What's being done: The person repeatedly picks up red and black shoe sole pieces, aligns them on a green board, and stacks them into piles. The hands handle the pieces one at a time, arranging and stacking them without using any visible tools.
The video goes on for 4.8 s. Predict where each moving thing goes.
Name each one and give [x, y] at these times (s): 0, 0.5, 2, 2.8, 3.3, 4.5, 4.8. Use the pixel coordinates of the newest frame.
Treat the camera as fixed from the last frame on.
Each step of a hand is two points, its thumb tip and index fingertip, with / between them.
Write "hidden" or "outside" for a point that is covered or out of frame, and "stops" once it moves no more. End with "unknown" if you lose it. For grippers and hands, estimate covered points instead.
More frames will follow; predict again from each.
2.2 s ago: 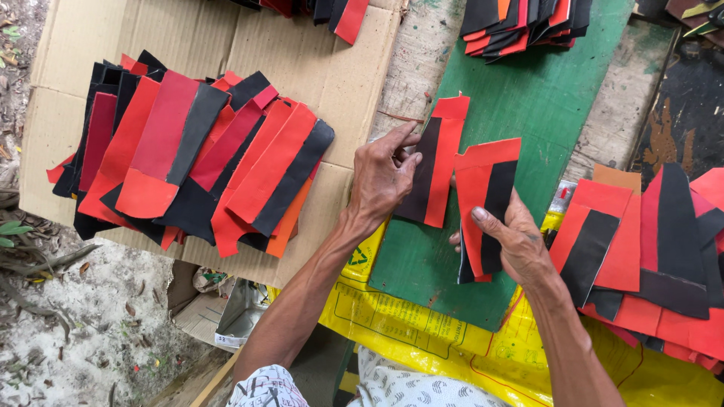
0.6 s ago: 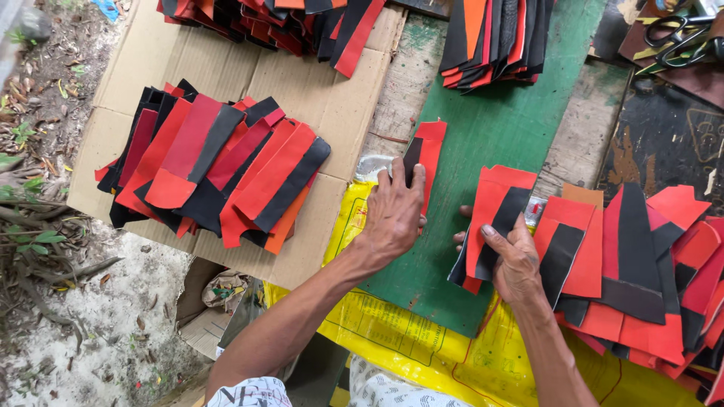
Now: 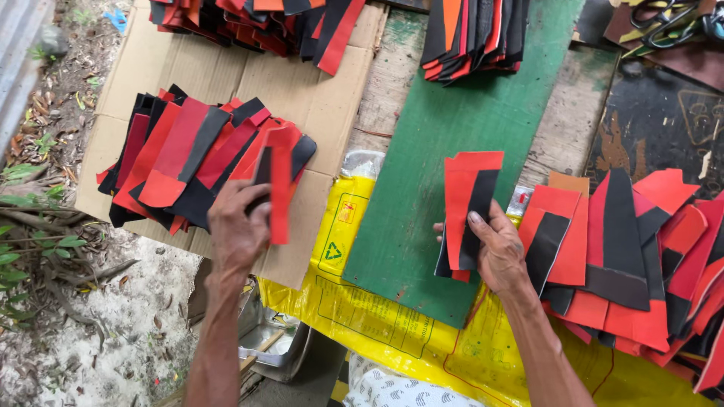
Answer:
red and dark brown sole piece: [275, 187] [276, 213] stops
small bunch of red and black sole pieces: [469, 213] [460, 205] outside [263, 35] stops
thick stack of red and black sole pieces: [477, 34] [477, 34] [477, 34] outside outside [454, 167] [457, 170]
red, orange and black sole piece: [442, 25] [442, 25] [442, 25] outside outside [444, 154] [449, 159]
left hand: [265, 204]/[266, 186] [431, 242]/[428, 219] [223, 7]/outside [440, 19]/[414, 2] [449, 21]/outside [434, 197]/[419, 151] [428, 194]/[399, 150]
right hand: [471, 213]/[464, 195] [458, 204]/[472, 190] [475, 200]/[485, 177] [453, 16]/outside [454, 5]/[511, 5] [484, 169]/[473, 169] [478, 180]/[470, 176]

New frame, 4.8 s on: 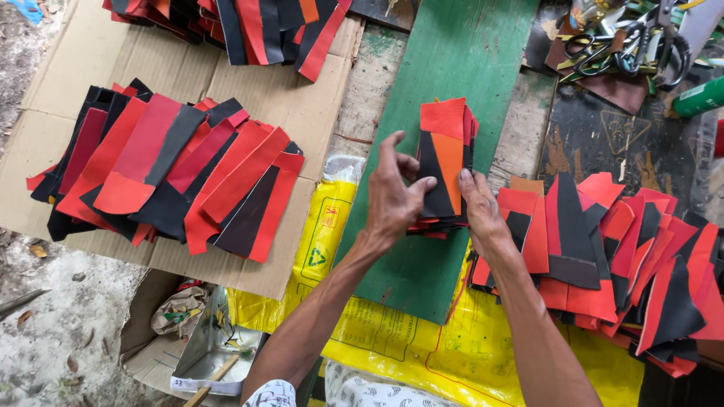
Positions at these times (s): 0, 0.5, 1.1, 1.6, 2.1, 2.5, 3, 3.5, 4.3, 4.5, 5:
thick stack of red and black sole pieces: [448, 167] [442, 169] [439, 171] [444, 173] [494, 217] [497, 270] [462, 283] [461, 280] [461, 276] [465, 269] [446, 194]
red, orange and black sole piece: [441, 157] [436, 161] [356, 164] [381, 180] [387, 175] [392, 175] [393, 174] [393, 175] [359, 176] [289, 188] [281, 195]
red sole piece with black strip: hidden hidden [430, 167] [427, 172] [493, 215] [495, 279] [458, 288] [455, 285] [455, 278] [459, 271] [433, 194]
left hand: [430, 182]/[404, 140] [420, 174]/[413, 162] [347, 173]/[346, 158] [369, 183]/[362, 179] [374, 176]/[368, 172] [374, 175]/[369, 170] [375, 173]/[371, 172] [377, 175]/[372, 164] [344, 178]/[341, 168] [274, 190]/[266, 175] [405, 207]/[437, 188]
right hand: [468, 176]/[456, 176] [465, 172]/[456, 173] [428, 189]/[466, 172] [431, 192]/[456, 171] [503, 239]/[503, 226] [503, 303]/[498, 268] [466, 307]/[467, 277] [460, 303]/[464, 271] [460, 296]/[462, 265] [465, 288]/[464, 259] [445, 224]/[447, 194]

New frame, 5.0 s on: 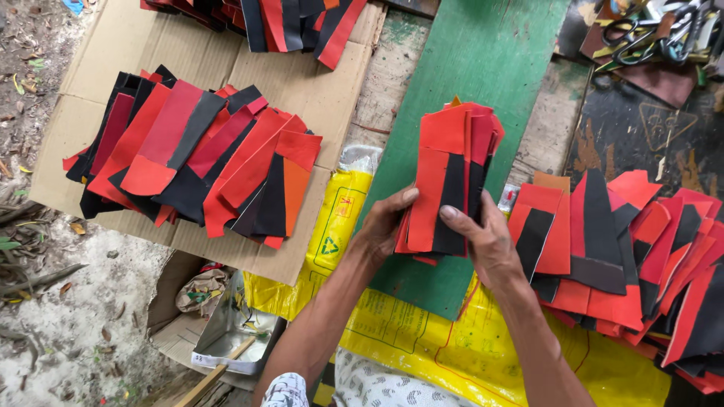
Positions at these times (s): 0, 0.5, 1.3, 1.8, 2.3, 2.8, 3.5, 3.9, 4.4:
thick stack of red and black sole pieces: [450, 181] [437, 170] [435, 167] [422, 163] [377, 164] [360, 180] [404, 156] [399, 150] [431, 167]
red sole piece with black strip: [439, 181] [440, 170] [435, 167] [461, 163] [479, 217] [456, 182] [480, 185] stops
left hand: [408, 193]/[445, 175] [407, 199]/[437, 159] [410, 202]/[433, 153] [405, 195]/[429, 149] [355, 193]/[382, 159] [335, 212]/[378, 168] [378, 181]/[417, 151] [376, 173]/[417, 145] [400, 186]/[430, 170]
right hand: [448, 212]/[454, 181] [426, 209]/[463, 167] [424, 194]/[458, 161] [462, 176]/[472, 163] [516, 204]/[491, 196] [488, 200]/[489, 185] [501, 188]/[511, 170] [492, 188]/[508, 171] [493, 188]/[506, 173]

